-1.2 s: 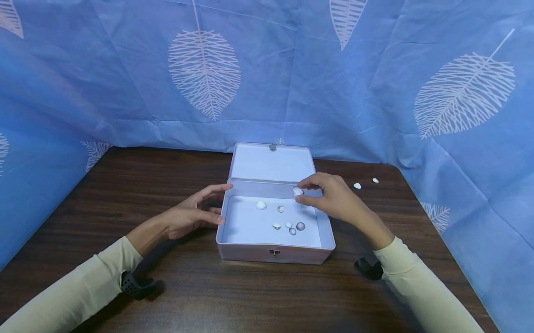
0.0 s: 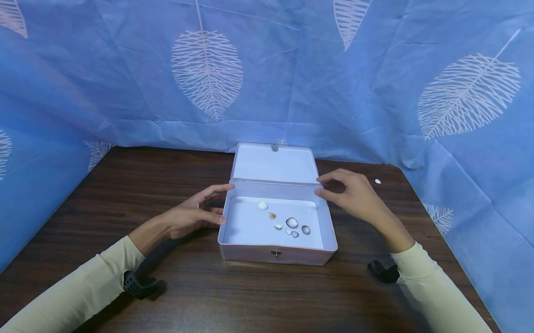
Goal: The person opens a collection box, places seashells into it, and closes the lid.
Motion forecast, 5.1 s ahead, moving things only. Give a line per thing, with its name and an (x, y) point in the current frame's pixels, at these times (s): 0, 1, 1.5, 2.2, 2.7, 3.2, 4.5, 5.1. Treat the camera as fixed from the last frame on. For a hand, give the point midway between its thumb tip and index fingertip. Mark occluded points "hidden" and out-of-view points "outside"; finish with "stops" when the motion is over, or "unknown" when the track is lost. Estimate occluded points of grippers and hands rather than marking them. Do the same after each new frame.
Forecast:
small white seashell: (360, 187) (360, 187) (360, 187) (359, 187) (358, 190) (357, 190) (339, 182) (320, 183)
right hand: (323, 186) (362, 181) (369, 185) (367, 188) (367, 191) (366, 190) (345, 183) (327, 184)

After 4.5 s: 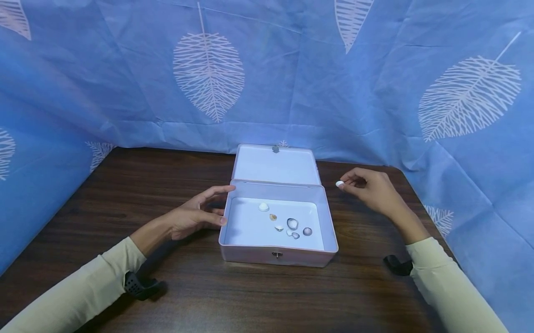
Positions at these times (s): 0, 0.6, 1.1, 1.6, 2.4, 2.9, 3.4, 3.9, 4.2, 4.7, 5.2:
small white seashell: (340, 183) (321, 185) (302, 193) (258, 218) stops
tiny white seashell: hidden (378, 182) (378, 182) (378, 182) (378, 182) (378, 182) (378, 182) (378, 183) (378, 184) (373, 183) (360, 182)
right hand: (346, 184) (328, 185) (310, 194) (313, 194) (358, 179) (376, 177) (387, 183) (385, 183) (385, 184) (380, 184) (365, 184)

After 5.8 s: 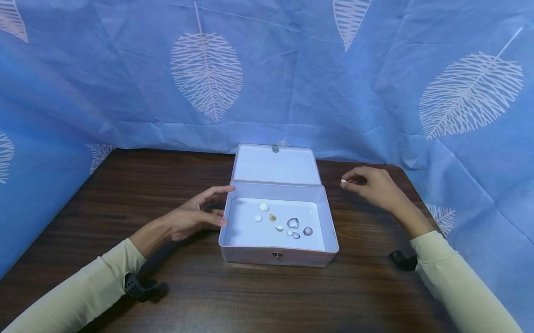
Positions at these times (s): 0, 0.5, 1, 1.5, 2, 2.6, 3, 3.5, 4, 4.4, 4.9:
tiny white seashell: (344, 181) (326, 182) (314, 187) (301, 194) (297, 218) stops
left hand: (236, 205) (236, 205) (236, 205) (236, 204) (235, 204) (235, 197) (233, 178) (239, 161) (247, 156) (246, 157) (244, 151)
right hand: (348, 183) (331, 183) (318, 187) (306, 195) (303, 196) (323, 180) (332, 172) (331, 163) (324, 159) (319, 159) (322, 155)

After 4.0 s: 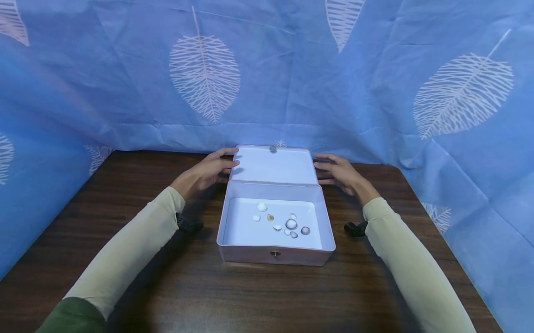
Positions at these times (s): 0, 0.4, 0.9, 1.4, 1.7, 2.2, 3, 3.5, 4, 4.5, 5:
pink tin box with hinged lid: (275, 215) (275, 214) (275, 212) (275, 206) (275, 203) (275, 194) (274, 182) (273, 182) (274, 178) (273, 182) (273, 188)
left hand: (245, 157) (244, 158) (242, 152) (240, 146) (239, 142) (238, 135) (236, 129) (235, 135) (235, 140) (232, 146) (232, 155)
right hand: (321, 159) (316, 159) (319, 155) (321, 150) (323, 146) (324, 141) (329, 135) (331, 136) (331, 140) (334, 153) (334, 162)

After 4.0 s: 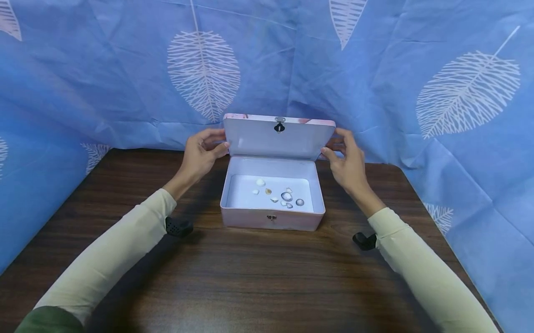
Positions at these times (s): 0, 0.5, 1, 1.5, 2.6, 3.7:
left hand: (234, 139) (231, 145) (232, 155) (233, 168) (232, 189) (260, 192)
right hand: (332, 140) (336, 152) (336, 162) (334, 177) (328, 197) (283, 203)

